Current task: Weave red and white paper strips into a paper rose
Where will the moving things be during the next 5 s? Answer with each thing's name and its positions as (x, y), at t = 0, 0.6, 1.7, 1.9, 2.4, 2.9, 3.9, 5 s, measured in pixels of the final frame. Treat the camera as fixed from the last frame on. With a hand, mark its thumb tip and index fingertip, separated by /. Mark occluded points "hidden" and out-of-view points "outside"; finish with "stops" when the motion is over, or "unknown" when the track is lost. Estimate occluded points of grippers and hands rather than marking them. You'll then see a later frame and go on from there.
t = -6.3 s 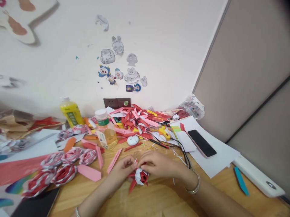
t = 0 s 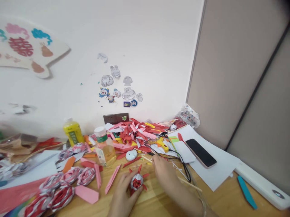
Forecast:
red and white paper rose: (136, 182) (141, 187) (137, 183) (137, 184) (133, 178) (134, 178) (127, 174) (139, 187)
thin wooden stick: (171, 174) (162, 175) (169, 175) (166, 170) (167, 160) (157, 168) (161, 173) (162, 176)
left hand: (141, 185)/(140, 170) (142, 190)/(133, 166) (141, 186)/(140, 172) (142, 187)/(140, 173) (138, 178)/(136, 169) (140, 179)/(137, 171) (137, 175)/(132, 168) (145, 190)/(141, 175)
right hand: (152, 161)/(150, 163) (146, 172)/(143, 175) (147, 173)/(140, 169) (154, 166)/(148, 167) (181, 144)/(179, 145) (165, 151)/(167, 151) (146, 178)/(152, 179) (143, 177)/(141, 181)

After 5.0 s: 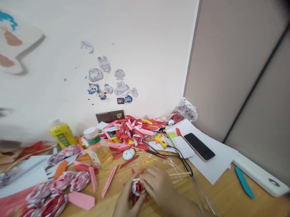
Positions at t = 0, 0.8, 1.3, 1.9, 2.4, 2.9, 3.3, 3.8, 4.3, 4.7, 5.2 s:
red and white paper rose: (138, 187) (121, 183) (130, 186) (132, 185) stops
thin wooden stick: (162, 176) (147, 170) (158, 179) (164, 182) (165, 185) (159, 179) (160, 180) (160, 181) (160, 181) (160, 180) (162, 179)
left hand: (144, 191)/(140, 174) (131, 182)/(120, 168) (135, 183)/(127, 169) (136, 186)/(129, 171) (136, 187)/(130, 173) (136, 187)/(130, 173) (137, 187)/(132, 173) stops
right hand: (142, 179)/(140, 182) (123, 177)/(123, 178) (135, 177)/(133, 178) (140, 178)/(139, 182) (140, 177)/(139, 180) (137, 175)/(138, 180) (137, 174)/(139, 179) (137, 176)/(138, 180) (140, 174)/(139, 181) (142, 176)/(139, 181) (142, 176)/(141, 180)

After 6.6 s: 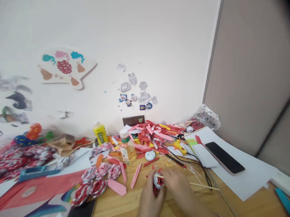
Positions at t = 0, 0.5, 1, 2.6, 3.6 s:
red and white paper rose: (158, 180) (159, 181) (158, 179) (157, 164) hidden
thin wooden stick: (188, 183) (185, 181) (184, 180) (185, 165) (186, 161)
left hand: (162, 185)/(157, 170) (162, 185)/(158, 169) (162, 184)/(158, 168) (163, 167)/(155, 158) unknown
right hand: (164, 172)/(163, 174) (166, 173)/(163, 175) (167, 173)/(162, 174) (167, 161)/(163, 162) (168, 156)/(163, 159)

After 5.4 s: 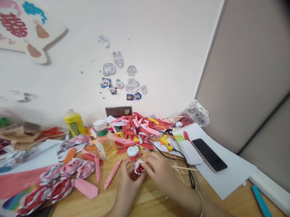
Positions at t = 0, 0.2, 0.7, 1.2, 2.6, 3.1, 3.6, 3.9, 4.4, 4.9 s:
thin wooden stick: (168, 166) (168, 166) (171, 172) (171, 167) (173, 170) (174, 168) (174, 171) (176, 174) (175, 172) (174, 169)
left hand: (146, 171)/(135, 159) (147, 172)/(140, 158) (146, 171)/(141, 161) stops
right hand: (143, 163)/(143, 166) (145, 162)/(143, 165) (146, 160)/(148, 165) (147, 159)/(147, 161) (149, 162)/(148, 163) (149, 161)/(148, 164) (148, 161)/(149, 163) (148, 161)/(149, 163) stops

